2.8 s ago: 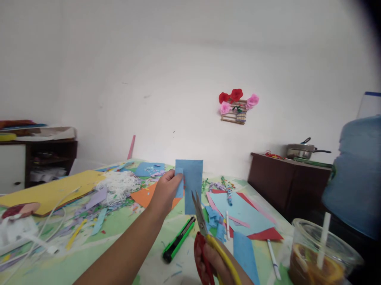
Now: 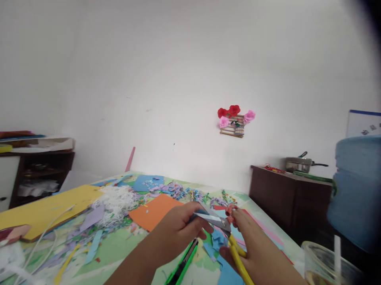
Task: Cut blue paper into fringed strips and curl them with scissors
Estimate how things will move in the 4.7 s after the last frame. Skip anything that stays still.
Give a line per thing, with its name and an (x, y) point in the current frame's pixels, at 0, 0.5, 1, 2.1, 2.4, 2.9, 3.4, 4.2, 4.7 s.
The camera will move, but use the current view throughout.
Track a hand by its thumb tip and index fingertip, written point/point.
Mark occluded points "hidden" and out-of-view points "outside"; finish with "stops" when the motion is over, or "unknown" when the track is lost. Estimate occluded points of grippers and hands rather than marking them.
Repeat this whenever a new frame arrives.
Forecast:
scissors with yellow and red handles: (226, 227) (223, 224) (230, 227) (227, 231) (227, 231) (228, 226) (226, 232) (220, 234) (221, 237)
left hand: (204, 219)/(212, 228) (202, 218)/(207, 227) (202, 223)/(212, 232) (207, 225)/(204, 244) (206, 227)/(207, 241) (201, 211)/(204, 224) (201, 221)/(208, 233) (194, 224)/(199, 243) (200, 230)/(198, 249)
right hand: (223, 248)/(225, 211) (225, 247)/(226, 223) (233, 251)/(232, 222) (228, 256)/(229, 236) (226, 254)/(234, 240) (232, 248)/(230, 229) (231, 261)/(225, 231) (221, 269)/(219, 236) (224, 269)/(224, 243)

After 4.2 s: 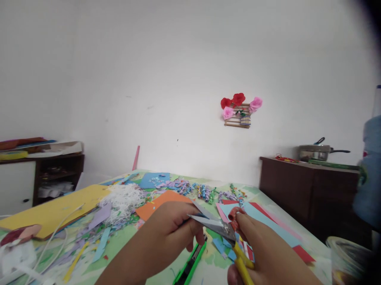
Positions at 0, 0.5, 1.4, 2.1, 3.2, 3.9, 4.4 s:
scissors with yellow and red handles: (228, 231) (230, 235) (232, 241) (237, 236) (243, 246) (236, 244) (233, 243)
narrow blue paper strip: hidden hidden (197, 222) (191, 224) (202, 225) (205, 224) (198, 225)
left hand: (197, 222)/(203, 245) (204, 229)/(202, 251) (191, 230)/(206, 246) (205, 225)/(208, 239) (209, 235)/(218, 247) (201, 232)/(212, 253) (199, 232)/(205, 258)
right hand: (231, 272)/(228, 233) (235, 271)/(233, 242) (246, 266)/(231, 236) (246, 271)/(242, 237) (262, 278)/(237, 230) (243, 282)/(231, 227) (239, 278)/(232, 237)

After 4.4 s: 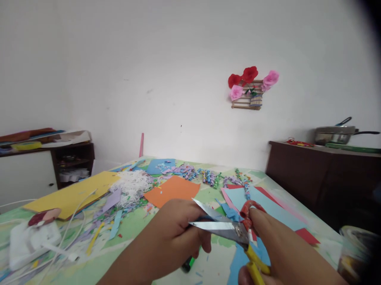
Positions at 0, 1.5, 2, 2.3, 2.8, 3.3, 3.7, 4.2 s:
scissors with yellow and red handles: (239, 234) (236, 232) (229, 228) (231, 229) (236, 226) (233, 233) (232, 234) (229, 234)
narrow blue paper strip: (202, 219) (207, 214) (201, 211) (201, 211) (203, 206) (208, 214) (207, 215) (204, 217)
left hand: (204, 227)/(211, 254) (198, 221)/(210, 240) (189, 222)/(197, 240) (204, 223)/(202, 243) (206, 214)/(208, 235) (204, 225)/(209, 246) (204, 224)/(208, 249) (208, 228)/(208, 245)
right hand: (245, 268)/(239, 227) (243, 276)/(234, 229) (231, 263)/(234, 236) (234, 261)/(234, 233) (243, 260)/(236, 223) (244, 272)/(230, 232) (249, 279)/(228, 231) (240, 268)/(226, 230)

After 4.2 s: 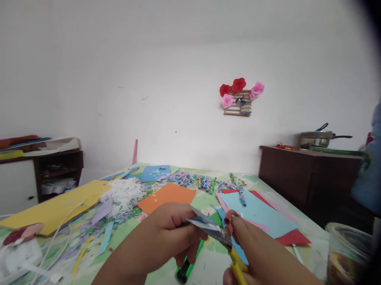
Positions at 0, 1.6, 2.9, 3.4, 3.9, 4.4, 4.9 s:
scissors with yellow and red handles: (224, 237) (225, 237) (227, 230) (229, 228) (230, 226) (226, 232) (226, 233)
narrow blue paper strip: (199, 219) (201, 226) (200, 215) (203, 214) (205, 209) (202, 214) (203, 218)
left hand: (203, 230)/(203, 247) (202, 239)/(206, 251) (208, 223)/(205, 241) (211, 221)/(209, 238) (208, 216)/(210, 237) (205, 216)/(203, 242) (210, 223)/(206, 239)
right hand: (235, 270)/(221, 233) (241, 252)/(223, 228) (236, 273)/(228, 233) (238, 265)/(237, 235) (243, 264)/(230, 223) (235, 272)/(221, 228) (231, 269)/(228, 233)

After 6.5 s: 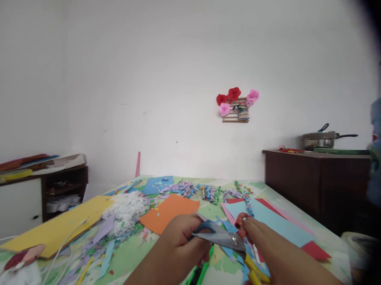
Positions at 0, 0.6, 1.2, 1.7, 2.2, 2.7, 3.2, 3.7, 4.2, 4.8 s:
scissors with yellow and red handles: (236, 242) (234, 248) (231, 249) (233, 249) (233, 246) (228, 247) (234, 247) (236, 239) (236, 241) (238, 243)
narrow blue paper strip: (205, 226) (205, 230) (203, 229) (204, 236) (200, 233) (199, 230) (199, 234) (203, 220) (204, 226) (205, 225)
left hand: (209, 234)/(206, 261) (208, 234)/(202, 259) (206, 232)/(198, 259) (210, 242)/(206, 266) (201, 236)/(198, 264) (205, 234)/(196, 262) (202, 247)/(203, 262) (203, 228)/(207, 249) (200, 235)/(208, 253) (210, 231)/(205, 257)
right hand: (251, 280)/(233, 233) outside/(228, 232) outside/(228, 244) outside/(230, 243) outside/(230, 228) outside/(225, 243) outside/(230, 238) (248, 277)/(232, 233) (248, 277)/(232, 236) (247, 281)/(236, 241)

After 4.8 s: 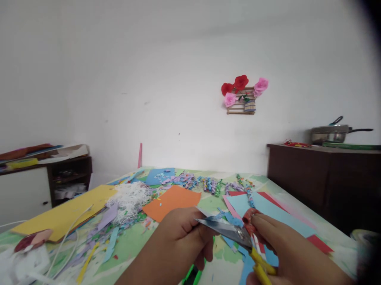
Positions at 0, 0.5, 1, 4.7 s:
scissors with yellow and red handles: (242, 237) (244, 235) (241, 238) (230, 236)
narrow blue paper strip: (211, 220) (207, 215) (207, 220) (194, 214)
left hand: (215, 226)/(211, 253) (215, 222)/(211, 234) (215, 223)/(208, 253) (205, 218)/(200, 236)
right hand: (252, 275)/(240, 235) (266, 274)/(244, 220) (253, 284)/(238, 225) (237, 268)/(226, 226)

